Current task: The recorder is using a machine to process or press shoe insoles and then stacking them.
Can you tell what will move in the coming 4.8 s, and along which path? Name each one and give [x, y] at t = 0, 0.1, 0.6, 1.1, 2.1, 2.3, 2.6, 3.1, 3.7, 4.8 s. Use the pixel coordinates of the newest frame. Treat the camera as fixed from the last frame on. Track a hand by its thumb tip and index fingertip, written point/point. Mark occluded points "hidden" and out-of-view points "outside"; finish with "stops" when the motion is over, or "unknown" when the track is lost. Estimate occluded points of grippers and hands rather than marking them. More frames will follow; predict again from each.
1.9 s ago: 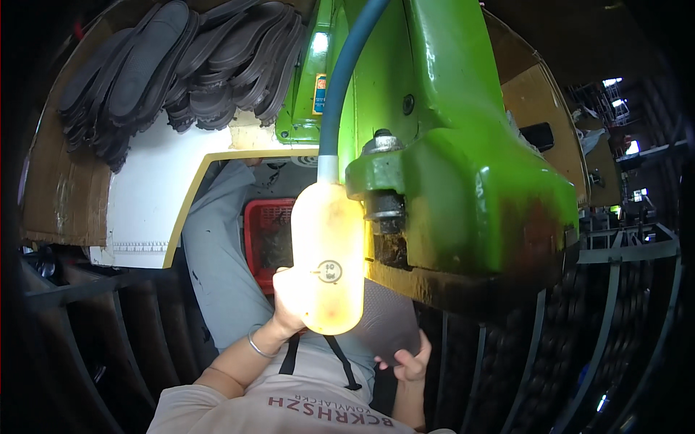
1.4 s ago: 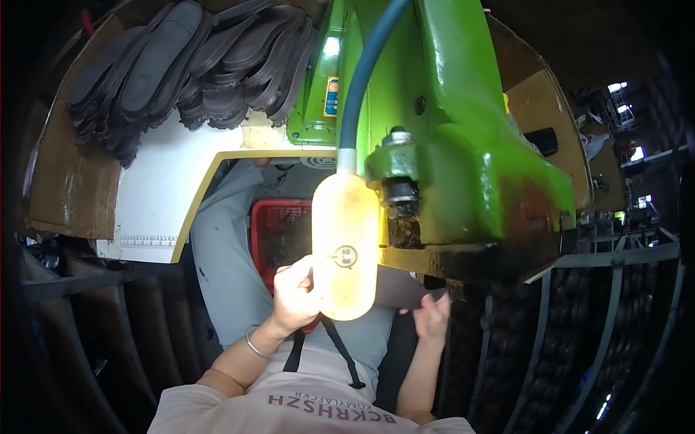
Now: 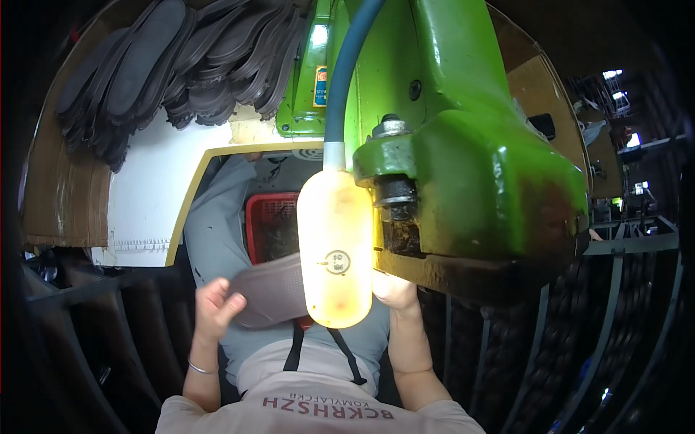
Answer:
dark grey shoe sole: [304, 286] [314, 293] [401, 297] [478, 142] [461, 144] hidden hidden hidden hidden hidden
dark grey shoe sole: [204, 39] [204, 39] [204, 39] [204, 39] [204, 39] [204, 39] [204, 39] [195, 177] [363, 265] hidden
left hand: [247, 299]/[238, 301] [277, 321]/[272, 316] [318, 315]/[319, 300] [310, 283]/[305, 264] [281, 248]/[279, 233] [259, 202]/[257, 189] [200, 90]/[188, 65] [177, 259]/[183, 253] [308, 288]/[307, 258] [158, 89]/[131, 80]
right hand: [365, 265]/[373, 245] [361, 261]/[367, 243] [464, 256]/[475, 244] [478, 164]/[505, 161] [474, 171]/[485, 159] [470, 163]/[486, 151] [449, 168]/[464, 158] [383, 223]/[371, 210] [415, 267]/[425, 247] [471, 158]/[485, 153]

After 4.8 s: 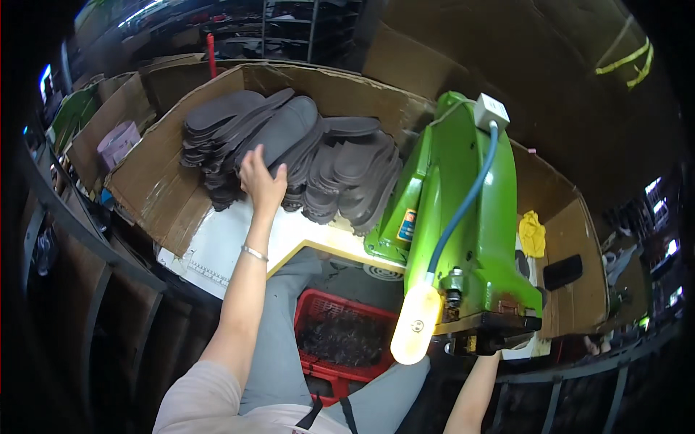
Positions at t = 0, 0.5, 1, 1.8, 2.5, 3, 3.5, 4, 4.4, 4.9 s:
dark grey shoe sole: [278, 132] [276, 135] [238, 168] [386, 380] [406, 374] [348, 352] [371, 375] [386, 395] [394, 375] [415, 392]
left hand: [283, 170]/[264, 149] [253, 173]/[239, 166] [217, 198]/[192, 187] [404, 359]/[403, 349] [379, 351]/[382, 341] [296, 319]/[301, 315] [379, 370]/[385, 353] [369, 376]/[371, 353] [364, 350]/[369, 336] [405, 369]/[407, 358]
right hand: [507, 297]/[519, 293] [447, 348]/[460, 341] [395, 362]/[400, 357] [348, 416]/[355, 399] [491, 375]/[492, 358] [408, 368]/[429, 349] [396, 357]/[414, 340] [410, 428]/[416, 418] [475, 377]/[481, 362] [437, 408]/[436, 394]

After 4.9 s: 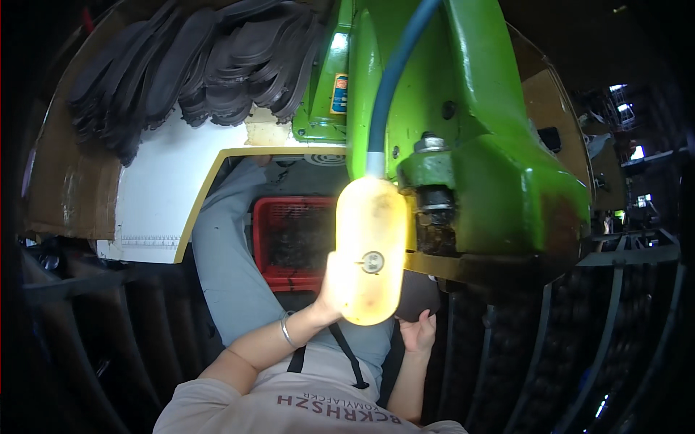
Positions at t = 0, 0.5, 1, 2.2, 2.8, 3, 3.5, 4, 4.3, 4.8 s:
dark grey shoe sole: [400, 293] [373, 290] [295, 280] [485, 153] hidden hidden hidden hidden hidden hidden
dark grey shoe sole: [258, 39] [258, 39] [258, 39] hidden [252, 37] [227, 87] [333, 330] [367, 304] [378, 309] [359, 276]
left hand: [380, 280]/[379, 264] [328, 271]/[325, 253] [231, 265]/[232, 266] [209, 118]/[187, 102] [266, 63]/[255, 43] [210, 147]/[200, 117] [286, 318]/[300, 280] [386, 270]/[374, 260] [365, 287]/[365, 268] [311, 271]/[306, 252]
right hand: [428, 309]/[423, 291] [451, 289]/[455, 265] [373, 279]/[372, 265] [480, 179]/[487, 184] [389, 247]/[390, 240] [355, 263]/[349, 255] [372, 338]/[360, 305] [330, 351]/[332, 327] [375, 357]/[381, 329] [454, 280]/[449, 258]

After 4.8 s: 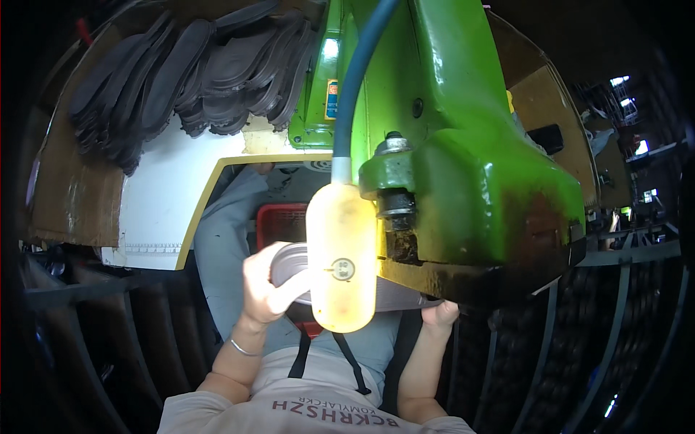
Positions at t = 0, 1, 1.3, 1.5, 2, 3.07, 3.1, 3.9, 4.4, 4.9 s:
dark grey shoe sole: [356, 282] [336, 311] [363, 317] [363, 306] [367, 326] [319, 271] [329, 274] [337, 306] [358, 327] [387, 290]
left hand: [307, 277]/[302, 258] [334, 293]/[332, 276] [336, 294]/[337, 265] [346, 283]/[342, 254] [335, 295]/[334, 276] [269, 259]/[267, 245] [277, 264]/[273, 249] [340, 264]/[337, 263] [328, 287]/[335, 278] [335, 274]/[336, 256]
right hand: [456, 284]/[451, 262] [331, 355]/[332, 337] [379, 359]/[384, 344] [339, 354]/[340, 339] [381, 377]/[381, 356] [402, 283]/[416, 257] [400, 288]/[411, 262] [298, 351]/[289, 340] [381, 378]/[373, 361] [474, 269]/[479, 256]

